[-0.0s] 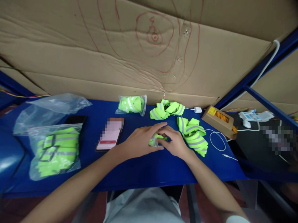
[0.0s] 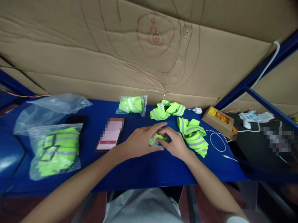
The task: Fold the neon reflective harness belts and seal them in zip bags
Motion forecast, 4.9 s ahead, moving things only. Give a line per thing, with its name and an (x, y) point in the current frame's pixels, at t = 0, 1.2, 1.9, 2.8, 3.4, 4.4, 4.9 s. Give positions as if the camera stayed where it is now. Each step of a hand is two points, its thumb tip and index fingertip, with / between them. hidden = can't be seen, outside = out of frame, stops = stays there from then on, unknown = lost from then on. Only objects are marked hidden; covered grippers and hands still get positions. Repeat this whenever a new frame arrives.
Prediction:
neon reflective harness belt: (155, 140) (139, 155) (142, 152) (140, 154) (145, 158) (146, 158) (145, 160)
small clear zip bag: (151, 141) (138, 154) (143, 149) (141, 152) (145, 156) (147, 156) (145, 159)
left hand: (163, 148)/(166, 124) (155, 149)/(154, 128) (149, 136)/(155, 133) (146, 134)/(150, 135) (149, 141)/(154, 140) (147, 138)/(152, 143) (146, 140)/(148, 149)
right hand: (157, 138)/(156, 138) (153, 155)/(146, 143) (156, 140)/(157, 131) (157, 137)/(161, 140) (158, 145)/(159, 144) (157, 147)/(158, 147) (154, 147)/(155, 149)

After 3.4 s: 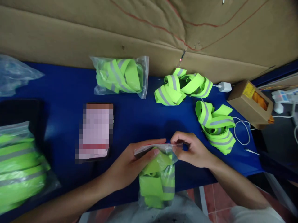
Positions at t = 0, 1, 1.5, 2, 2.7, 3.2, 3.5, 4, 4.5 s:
neon reflective harness belt: (157, 178) (160, 178) (158, 183) (162, 187) (163, 188) (163, 190) (164, 186) (168, 122) (159, 111)
small clear zip bag: (157, 175) (160, 175) (158, 180) (162, 185) (163, 186) (163, 188) (164, 184) (171, 123) (162, 114)
small clear zip bag: (16, 73) (16, 73) (16, 73) (16, 73) (16, 73) (16, 73) (16, 73) (16, 73) (5, 66)
left hand: (160, 150)/(166, 143) (158, 145)/(164, 149) (156, 147)/(159, 157) (161, 153)/(162, 155) (160, 153)/(162, 157) (159, 157)/(162, 158) (156, 155)/(164, 150) (49, 103)/(34, 68) outside
right hand: (173, 151)/(175, 150) (172, 153)/(174, 153) (168, 156)/(169, 157) (165, 155)/(166, 157) (164, 160)/(167, 159) (162, 161)/(165, 162) (166, 153)/(169, 154) (195, 119)/(190, 116) (181, 130)/(174, 118)

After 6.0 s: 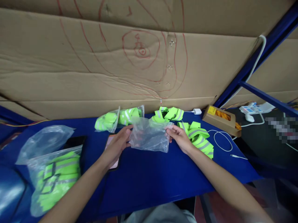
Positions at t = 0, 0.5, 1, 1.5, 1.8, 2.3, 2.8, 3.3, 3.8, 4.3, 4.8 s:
small clear zip bag: (149, 134) (152, 133) (152, 131) (150, 133) (159, 124) (149, 131) (156, 141) (152, 143) (134, 145) (139, 134) (141, 138)
neon reflective harness belt with black buckle: (168, 115) (168, 115) (168, 115) (168, 115) (168, 115) (168, 115) (168, 115) (168, 115) (168, 115) (168, 115) (163, 112)
left hand: (131, 129)/(136, 126) (135, 137)/(136, 138) (137, 139)/(135, 134) (136, 137)/(135, 138) (132, 133)/(131, 135) (132, 136)/(126, 141) (131, 134)/(132, 132) (137, 141)/(139, 138) (154, 164)/(154, 145) (149, 157)/(155, 145) (151, 161)/(154, 151)
right hand: (166, 131)/(164, 130) (169, 127)/(168, 127) (170, 127)/(169, 126) (169, 129)/(168, 128) (177, 122)/(176, 122) (173, 124)/(172, 124) (173, 124)/(172, 127) (172, 125)/(171, 130) (158, 144)/(158, 145) (164, 132)/(162, 131) (161, 112)/(161, 110)

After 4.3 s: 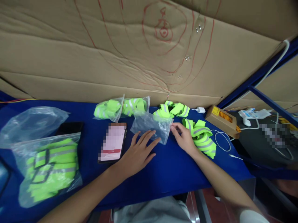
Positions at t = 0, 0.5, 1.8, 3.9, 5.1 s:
small clear zip bag: (151, 127) (173, 121) stops
neon reflective harness belt with black buckle: (172, 110) (168, 106) (172, 185) (164, 144) hidden
left hand: (153, 151)/(161, 140) (156, 155)/(159, 146) (169, 163)/(164, 156) unknown
right hand: (172, 128)/(169, 126) (169, 106)/(168, 104) (181, 171)/(171, 161) (272, 129)/(270, 141) unknown

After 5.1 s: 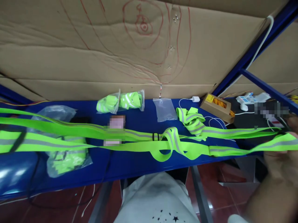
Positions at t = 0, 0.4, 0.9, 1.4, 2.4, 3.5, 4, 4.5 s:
neon reflective harness belt with black buckle: hidden hidden hidden (163, 150) (160, 153) (165, 149) (163, 157) (161, 149)

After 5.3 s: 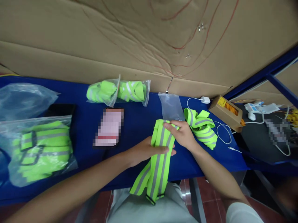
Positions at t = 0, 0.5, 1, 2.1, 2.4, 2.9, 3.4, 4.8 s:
neon reflective harness belt with black buckle: (160, 158) (160, 160) (158, 164) (177, 153) (166, 160) (166, 157) (168, 157) (169, 157)
left hand: (172, 148)/(174, 145) (170, 159)/(177, 151) (167, 158)/(167, 158) (171, 172)/(179, 157) (176, 159)/(178, 146) (176, 164)/(181, 156) (170, 177)/(191, 167) (171, 157)/(169, 153)
right hand: (164, 124)/(173, 134) (163, 124)/(163, 124) (156, 152)/(150, 130) (187, 122)/(185, 112) (161, 141)/(164, 118) (170, 130)/(172, 112) (182, 125)/(183, 108) (180, 127)/(180, 113)

